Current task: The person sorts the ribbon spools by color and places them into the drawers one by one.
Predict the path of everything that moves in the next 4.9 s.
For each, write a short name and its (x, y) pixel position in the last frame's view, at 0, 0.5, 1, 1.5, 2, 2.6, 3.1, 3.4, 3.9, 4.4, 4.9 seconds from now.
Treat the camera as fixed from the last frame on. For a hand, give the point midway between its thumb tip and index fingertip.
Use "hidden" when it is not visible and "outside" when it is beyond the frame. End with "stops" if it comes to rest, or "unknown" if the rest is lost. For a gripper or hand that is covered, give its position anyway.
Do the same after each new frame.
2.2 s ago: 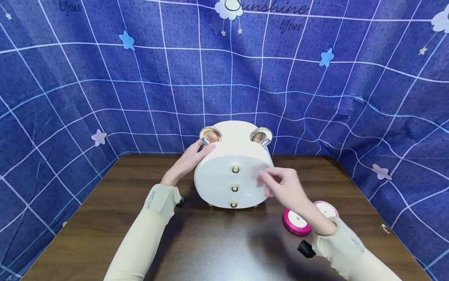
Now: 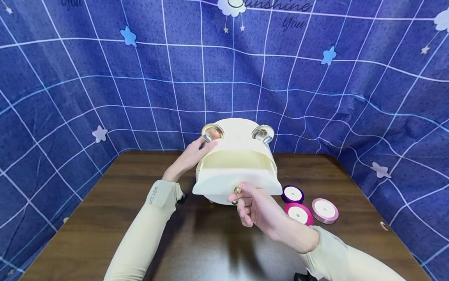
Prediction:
purple ribbon spool: (293, 194) (293, 194) (293, 194) (293, 194) (293, 194) (293, 192) (293, 185) (294, 171) (292, 157) (264, 158) (248, 162)
right hand: (230, 192) (229, 202) (233, 210) (284, 164) (281, 185) (282, 193) (282, 182) (283, 170) (280, 154) (250, 158) (236, 163)

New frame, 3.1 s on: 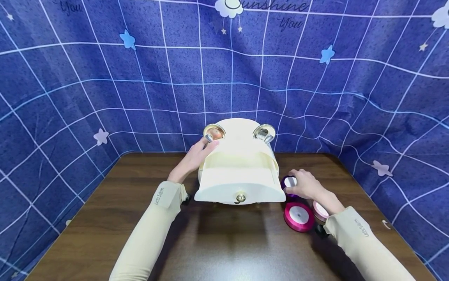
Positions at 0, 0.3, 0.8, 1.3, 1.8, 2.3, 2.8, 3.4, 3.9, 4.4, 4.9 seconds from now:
white arched top drawer with gold knob: (240, 193) (240, 193) (240, 193) (240, 193) (240, 193) (240, 193) (240, 193) (240, 188) (241, 182) (240, 173) (240, 167)
purple ribbon spool: (292, 184) (293, 170) (289, 157) (261, 158) (245, 162) (245, 170) (245, 170) (245, 170) (245, 170) (245, 170) hidden
right hand: (282, 182) (283, 169) (279, 154) (249, 159) (235, 163) (249, 168) (233, 209) (233, 195) (233, 188) (232, 177) (232, 170)

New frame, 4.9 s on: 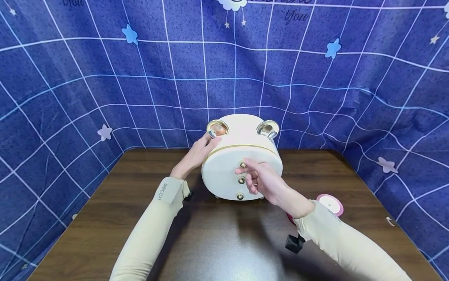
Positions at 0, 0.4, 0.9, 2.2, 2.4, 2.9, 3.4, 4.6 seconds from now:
white rectangular middle drawer with gold knob: (241, 180) (241, 180) (241, 180) (242, 181) (243, 183) (244, 189) (244, 195) (245, 208)
right hand: (235, 166) (235, 164) (235, 162) (234, 184) (234, 187) (235, 194) (236, 202) (238, 216)

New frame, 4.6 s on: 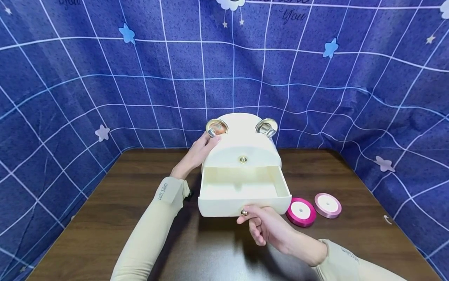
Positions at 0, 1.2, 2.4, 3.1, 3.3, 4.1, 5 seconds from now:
magenta ribbon spool: (300, 212) (298, 211) (304, 184) (293, 168) (282, 171) (253, 179) (248, 186)
right hand: (237, 215) (285, 211) (291, 185) (281, 169) (270, 171) (240, 181) (235, 216)

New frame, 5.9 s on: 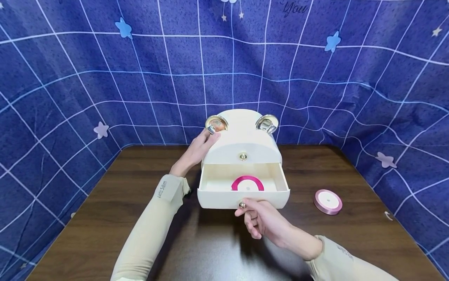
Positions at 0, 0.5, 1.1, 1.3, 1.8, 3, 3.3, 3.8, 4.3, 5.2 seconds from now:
white rectangular middle drawer with gold knob: (243, 200) (244, 191) (243, 181) (242, 179) (242, 174) stops
white curved bottom drawer with gold knob: hidden hidden (238, 192) (238, 192) (240, 190) (240, 198) (241, 205) (243, 215) stops
right hand: (234, 208) (236, 197) (235, 185) (234, 182) (233, 190) (232, 203) (233, 211) (235, 222) (235, 226) (315, 192)

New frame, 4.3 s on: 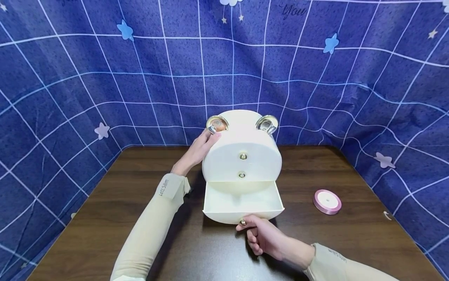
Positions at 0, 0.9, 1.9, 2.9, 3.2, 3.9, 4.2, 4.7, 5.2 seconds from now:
white curved bottom drawer with gold knob: (243, 219) (243, 218) (243, 218) (243, 218) (243, 218) (243, 218) (243, 218) (244, 216) (243, 206)
light pink ribbon spool: (328, 201) (326, 201) (308, 190) (258, 192) (249, 195) (241, 199) stops
right hand: (235, 226) (315, 192) (294, 185) (247, 192) (238, 196) (232, 235) (231, 226) (234, 223) (233, 212)

